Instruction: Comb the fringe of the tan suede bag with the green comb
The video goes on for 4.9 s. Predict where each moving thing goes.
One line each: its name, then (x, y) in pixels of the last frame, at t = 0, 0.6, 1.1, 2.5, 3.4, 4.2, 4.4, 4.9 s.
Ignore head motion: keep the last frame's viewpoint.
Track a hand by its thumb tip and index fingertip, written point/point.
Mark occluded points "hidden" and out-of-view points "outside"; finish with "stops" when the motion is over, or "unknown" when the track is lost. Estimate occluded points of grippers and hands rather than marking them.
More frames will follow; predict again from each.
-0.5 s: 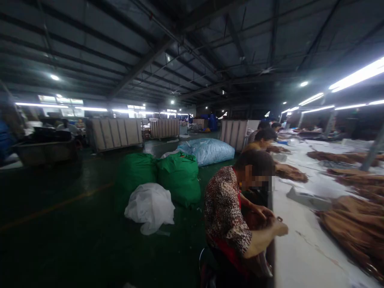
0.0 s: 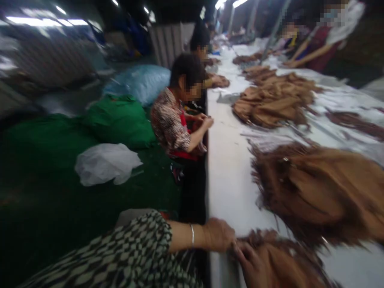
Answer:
tan suede fringed bag: (285, 264) outside outside outside outside outside outside outside
left hand: (235, 239)/(233, 233) (238, 228)/(229, 233) (256, 240)/(247, 241) outside outside outside outside outside
right hand: (233, 236)/(231, 237) (248, 244)/(244, 246) (253, 247)/(249, 249) outside outside outside outside outside

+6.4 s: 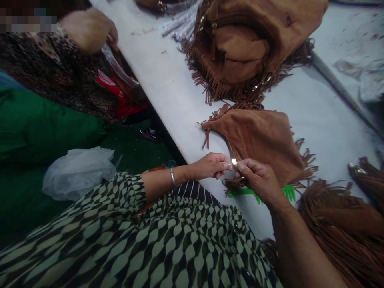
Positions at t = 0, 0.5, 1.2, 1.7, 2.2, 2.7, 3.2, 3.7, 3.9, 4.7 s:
tan suede fringed bag: (259, 144) (259, 144) (259, 146) (278, 145) outside (247, 162) (241, 172) (237, 169) stops
green wide-tooth comb: (271, 193) (271, 193) (271, 193) (271, 193) (271, 193) (271, 193) (271, 193) (307, 206) (308, 206) (322, 261)
left hand: (236, 165)/(230, 169) (162, 155)/(165, 153) (210, 158)/(207, 160) (227, 125)/(234, 109) (316, 72)/(339, 63) (212, 128)/(215, 126) (264, 156)/(257, 154) (259, 155)/(253, 152) (257, 156)/(252, 153) (261, 169)/(260, 169)
right hand: (238, 164)/(238, 174) (230, 169)/(230, 175) (234, 172)/(231, 175) (327, 173)/(318, 179) unknown

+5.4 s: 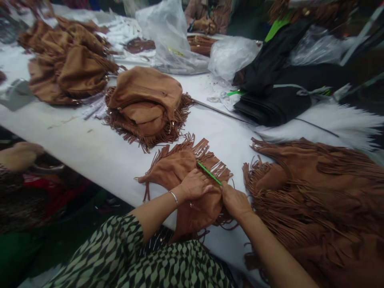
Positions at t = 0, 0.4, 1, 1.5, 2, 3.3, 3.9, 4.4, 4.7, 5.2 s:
tan suede fringed bag: (189, 190) (192, 188) (193, 186) (193, 184) hidden (192, 185) (192, 184) (197, 181) stops
green wide-tooth comb: (209, 174) (215, 172) (227, 154) (226, 154) (244, 130) (225, 154) (232, 144) (252, 129) (201, 150) (195, 142)
left hand: (212, 187)/(207, 184) (212, 184)/(207, 183) (217, 166)/(212, 159) (222, 162)/(220, 162) unknown
right hand: (224, 188)/(223, 187) (230, 188)/(226, 182) (237, 169)/(235, 170) (233, 167)/(234, 166) (252, 146)/(251, 146) (230, 167)/(233, 169) (240, 154)/(240, 160) (250, 136)/(245, 145) (215, 161)/(210, 157) (204, 153)/(204, 149)

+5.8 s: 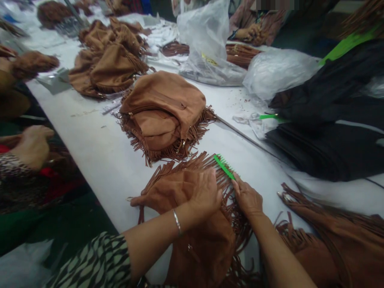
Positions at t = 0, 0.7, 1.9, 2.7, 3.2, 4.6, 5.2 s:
tan suede fringed bag: (195, 220) (196, 225) (191, 219) (202, 217) (202, 224) (202, 218) (203, 219)
green wide-tooth comb: (224, 168) (259, 157) (201, 165) (222, 170) (255, 145) (226, 163) (241, 154)
left hand: (220, 189)/(216, 171) (212, 189)/(214, 185) (191, 196)/(185, 199) (220, 169)/(216, 163) (218, 172)/(221, 175) (231, 170)/(230, 164) (214, 159)/(213, 156)
right hand: (234, 182)/(235, 174) (260, 173)/(262, 165) (209, 174)/(211, 165) (229, 183)/(229, 174) (261, 161)/(259, 157) (237, 178)/(238, 168) (249, 171)/(247, 163)

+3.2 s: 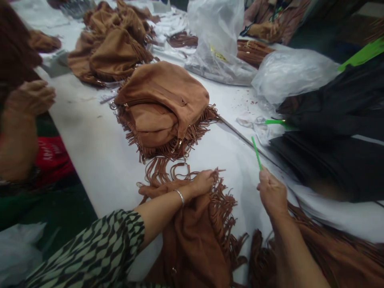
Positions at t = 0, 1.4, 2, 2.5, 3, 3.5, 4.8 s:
tan suede fringed bag: (191, 232) (191, 226) (192, 228) (189, 226) (189, 226) (177, 246) (177, 233)
green wide-tooth comb: (257, 154) (224, 169) (241, 162) (217, 170) (214, 179) (209, 191) (196, 163)
left hand: (215, 178)/(217, 181) (228, 177)/(228, 171) (212, 164)/(211, 160) (199, 208)/(204, 198) (198, 208)/(193, 207) (196, 213)/(189, 215) (186, 235)/(179, 232)
right hand: (263, 172)/(261, 167) (234, 187)/(236, 175) (247, 182)/(247, 172) (227, 183)/(226, 175) unknown

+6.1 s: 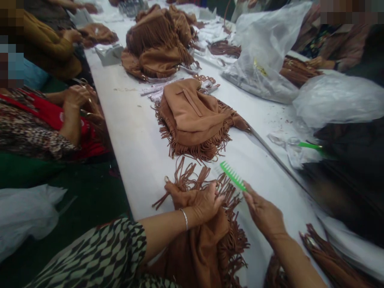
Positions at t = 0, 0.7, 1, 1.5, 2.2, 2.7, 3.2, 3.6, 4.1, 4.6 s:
tan suede fringed bag: (198, 238) (201, 233) (201, 234) (200, 244) (194, 246) (197, 241) (195, 236) (200, 232) (202, 231) hidden
green wide-tooth comb: (233, 177) (238, 169) (246, 166) (237, 197) (229, 236) (217, 183) (194, 187) (212, 168) (220, 171) (224, 180)
left hand: (220, 196)/(219, 187) (218, 211)/(223, 201) (218, 209)/(221, 202) (209, 209)/(213, 199) (187, 188)/(184, 188) (189, 178)/(188, 172) (193, 204)/(194, 199) (196, 204)/(199, 201) (202, 196)/(201, 188) unknown
right hand: (250, 194)/(249, 183) (244, 182)/(247, 175) (253, 177)/(257, 171) (244, 214)/(246, 208) (216, 257)/(219, 256) (229, 201)/(231, 190) (206, 196)/(205, 187) (219, 180)/(222, 171) (227, 181)/(232, 171) (234, 198)/(238, 185)

